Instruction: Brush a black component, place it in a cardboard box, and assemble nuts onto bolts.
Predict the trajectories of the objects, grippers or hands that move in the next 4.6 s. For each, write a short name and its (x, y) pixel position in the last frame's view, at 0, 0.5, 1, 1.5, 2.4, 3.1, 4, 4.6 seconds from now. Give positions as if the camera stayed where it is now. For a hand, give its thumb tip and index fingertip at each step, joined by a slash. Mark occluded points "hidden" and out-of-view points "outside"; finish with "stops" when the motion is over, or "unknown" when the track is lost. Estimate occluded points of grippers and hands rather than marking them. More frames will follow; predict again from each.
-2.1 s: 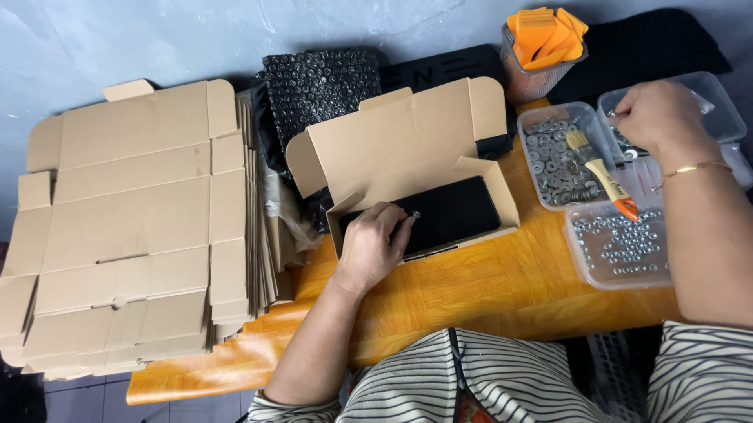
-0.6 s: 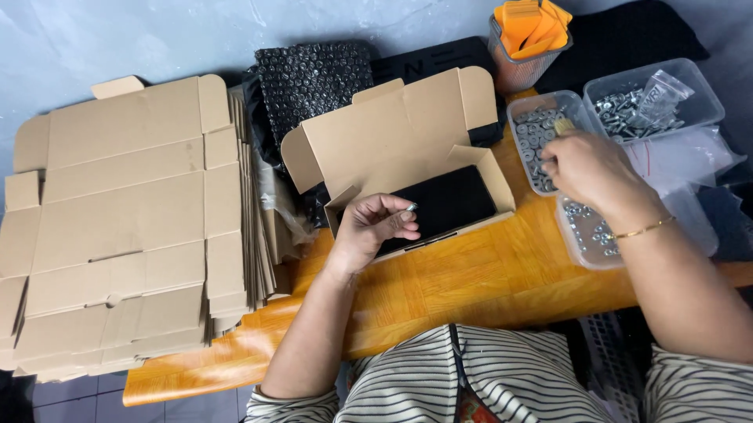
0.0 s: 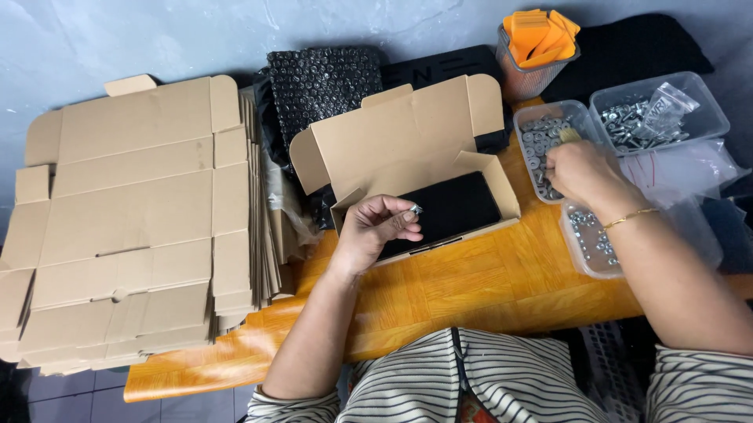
flat metal washer: hidden (553, 163) (424, 220) (423, 218) (426, 222) (411, 214) (406, 206) (411, 210)
left hand: (411, 216)/(414, 210) (411, 217)/(412, 210) (423, 225)/(422, 213) (422, 224)/(423, 215) (424, 225)/(422, 208) (404, 208)/(412, 203) (403, 205)/(405, 198) (405, 207)/(406, 201)
right hand: (549, 176)/(552, 182) (556, 169)/(552, 164) (429, 222)/(426, 214) (424, 220)/(424, 207) (425, 224)/(429, 219) (594, 231)/(595, 232) (576, 233)/(580, 228) (501, 223)/(506, 212)

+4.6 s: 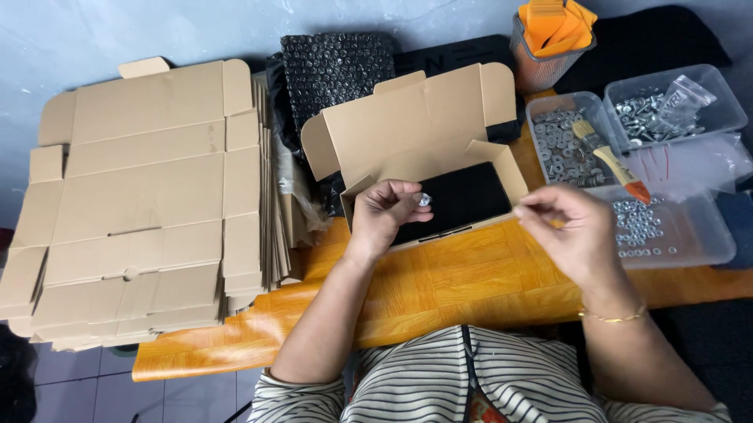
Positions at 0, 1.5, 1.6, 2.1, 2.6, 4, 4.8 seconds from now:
small silver nut: (516, 208) hidden hidden (426, 203) stops
right hand: (515, 213)/(521, 202) (425, 200)/(421, 199) (425, 199)/(421, 197) (425, 208)/(422, 201) (424, 203)/(430, 200) (425, 202)/(426, 193) (424, 201)/(426, 199)

